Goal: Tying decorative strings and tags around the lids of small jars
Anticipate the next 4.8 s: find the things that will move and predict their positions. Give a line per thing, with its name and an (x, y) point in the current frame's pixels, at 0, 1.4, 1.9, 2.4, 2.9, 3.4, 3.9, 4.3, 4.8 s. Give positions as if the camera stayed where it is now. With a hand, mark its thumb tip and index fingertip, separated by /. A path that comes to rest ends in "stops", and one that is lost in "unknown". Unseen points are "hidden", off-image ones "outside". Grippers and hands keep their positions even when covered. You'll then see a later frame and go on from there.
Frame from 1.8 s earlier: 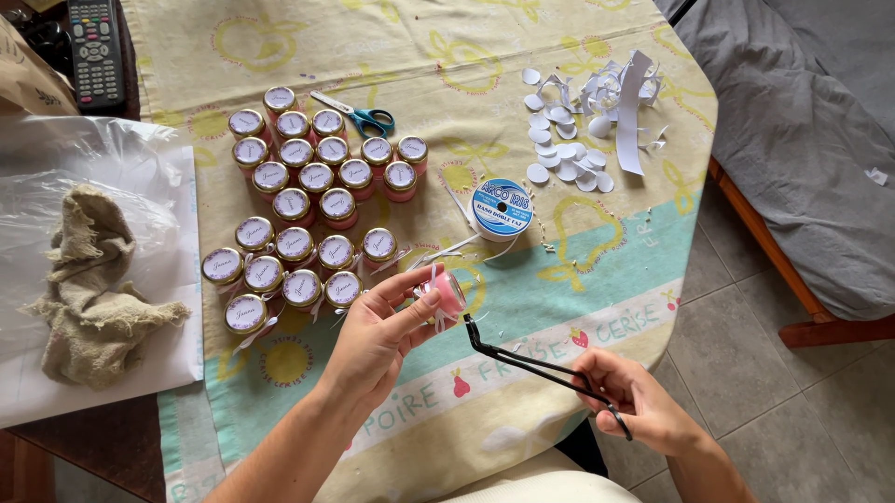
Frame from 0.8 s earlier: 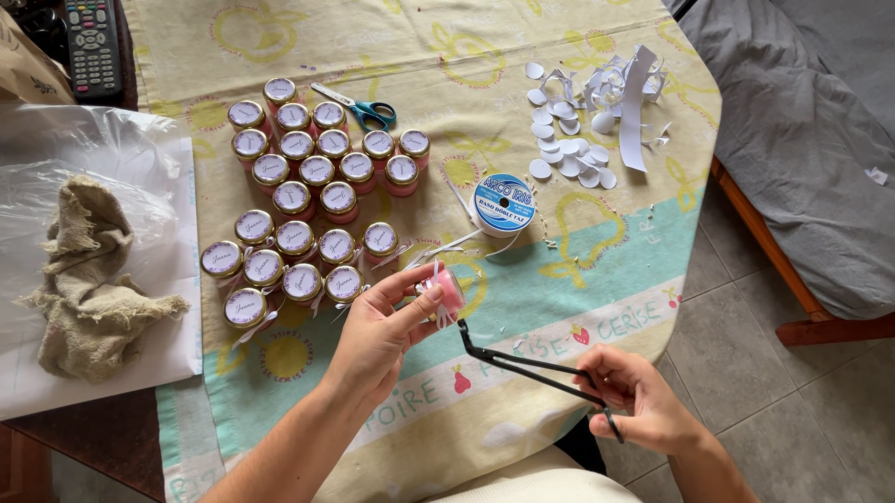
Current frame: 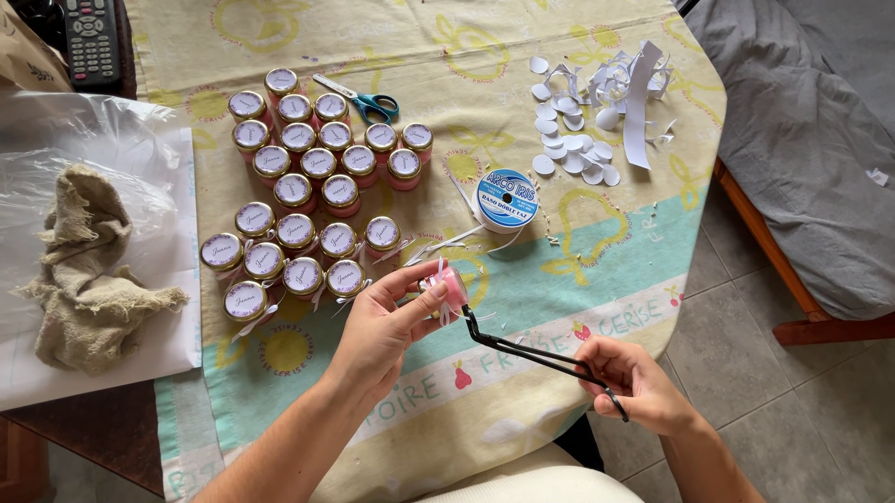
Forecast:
pink candle jar with gold lid: (445, 291) (465, 290) (403, 198) (393, 201) stops
pink candle jar with gold lid: (404, 168) (404, 168) (404, 168) (407, 159) (420, 160) (474, 317) (475, 322) stops
black wick trimmer: (540, 358) (577, 286) (587, 286) (599, 284) (625, 263) (672, 248) stops
length of thin white ribbon: hidden hidden hidden hidden hidden hidden (547, 225) (536, 160) (568, 312)
left hand: (445, 287)/(447, 266) (482, 301)/(477, 285) (414, 227)/(411, 191) (416, 183)/(409, 147) (448, 162)/(429, 150) (505, 326)/(462, 314) (497, 329)/(462, 308) (497, 326)/(464, 313) (490, 323)/(460, 313)
right hand: (598, 404)/(581, 375) (618, 325)/(619, 311) (635, 308)/(641, 262) (618, 325)/(615, 288) (621, 306)/(630, 280) (566, 285)/(570, 269) (531, 225)/(535, 228) (531, 96)/(533, 97) (597, 421)/(606, 411)

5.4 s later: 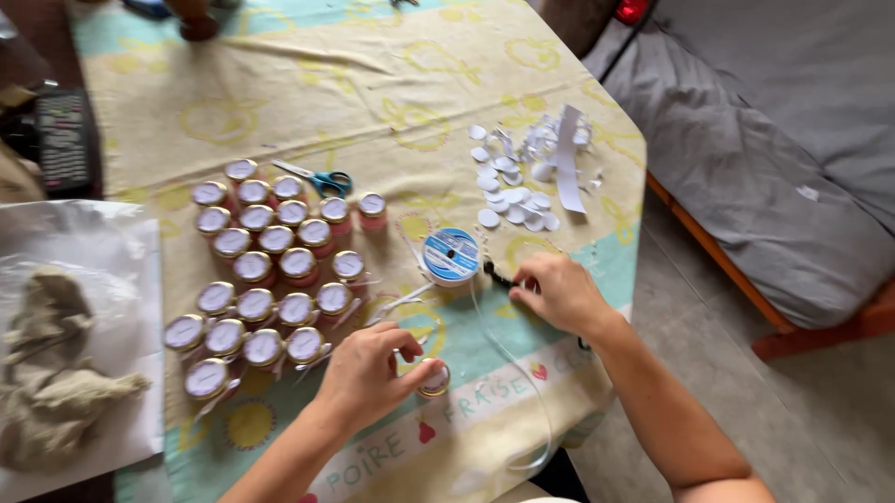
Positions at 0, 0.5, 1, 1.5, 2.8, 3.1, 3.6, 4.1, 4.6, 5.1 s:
black wick trimmer: (509, 284) (509, 284) (509, 284) (549, 288) (554, 306) (511, 321) (500, 310) (498, 313) (534, 279) (535, 285)
length of thin white ribbon: (520, 366) (530, 362) (440, 309) (423, 365) (406, 372) (411, 371) (409, 374) (407, 379) (408, 382) (415, 343)
left hand: (437, 363)/(417, 362) (429, 350)/(415, 354) (421, 308)/(431, 292) (444, 298)/(453, 274) (429, 307)/(438, 269) (435, 297)/(441, 264) (431, 302)/(436, 265) (434, 306)/(440, 266) (439, 288)/(434, 231) (342, 280)/(329, 240)
right hand: (513, 294)/(518, 286) (497, 296)/(501, 302) (439, 330)/(436, 328) (596, 340)/(596, 304) (588, 341)/(582, 330) (559, 344)/(548, 349) (551, 327)/(542, 337) (543, 334)/(541, 334) (570, 322)/(567, 295) (463, 357)/(446, 352)

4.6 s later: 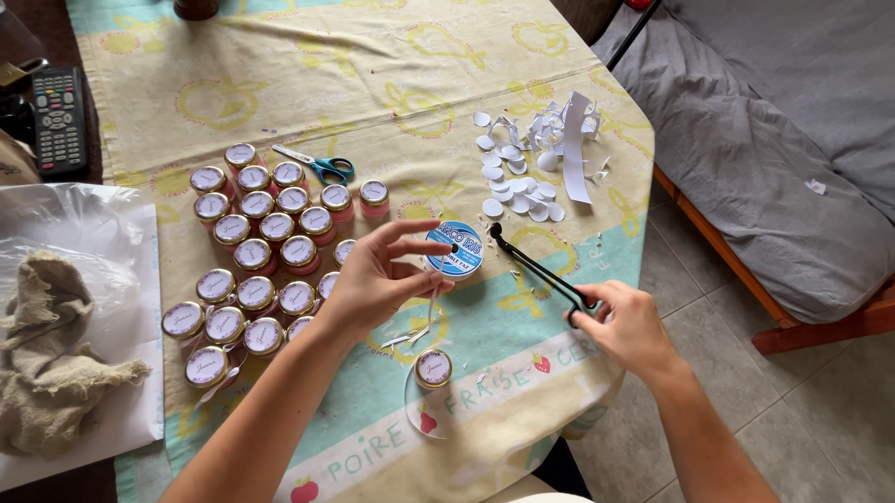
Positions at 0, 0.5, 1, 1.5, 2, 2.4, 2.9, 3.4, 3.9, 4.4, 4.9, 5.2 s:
length of thin white ribbon: (411, 372) (419, 334) (446, 360) (437, 340) (437, 388) (446, 418) (439, 413) (437, 417) (437, 401) (450, 411) (443, 400) (430, 399)
left hand: (444, 279)/(440, 221) (346, 269)/(334, 228) (434, 379)/(439, 360) (404, 353)/(409, 357) (419, 404)/(416, 420) (453, 416)/(459, 425) (450, 437)/(468, 437) (439, 421)/(436, 411) (431, 426)/(434, 426) (452, 441)/(451, 425) (439, 405)/(437, 395) (431, 414)/(414, 405)
right hand: (576, 315)/(573, 288) (467, 349)/(450, 344) (454, 357)/(454, 362) (464, 333)/(472, 334) (452, 400)/(468, 397) (440, 401)/(453, 410) (435, 414)/(442, 413) (443, 425)/(454, 423) (446, 401)/(443, 398) (448, 402)/(449, 404) (441, 409)/(451, 402) (448, 391)/(456, 388)

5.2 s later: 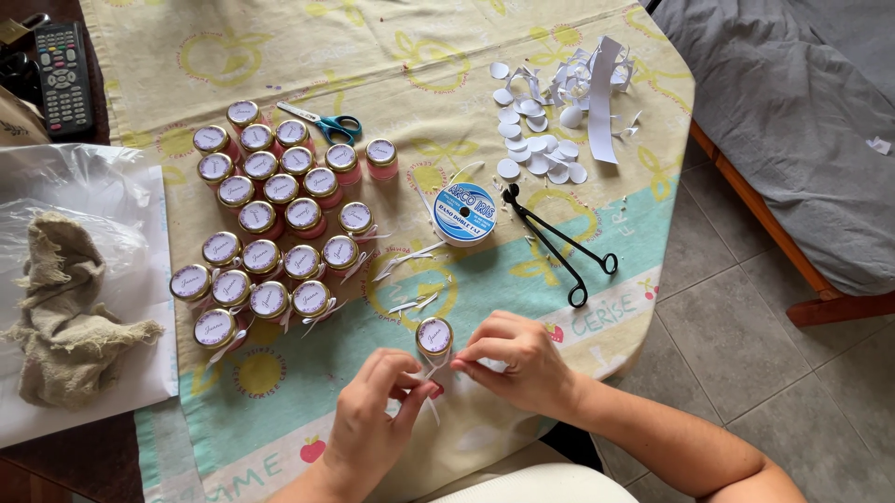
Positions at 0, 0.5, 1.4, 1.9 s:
pink candle jar with gold lid: (434, 338) (432, 343) (426, 315) (426, 315)
length of thin white ribbon: (434, 370) (430, 330) (441, 330) (436, 319)
left hand: (435, 385)/(418, 375) (402, 335)/(405, 344) (445, 358)/(444, 363) (428, 330)/(418, 283)
right hand: (452, 363)/(461, 360) (450, 325)/(465, 324) (441, 346)/(443, 349) (429, 304)/(433, 313)

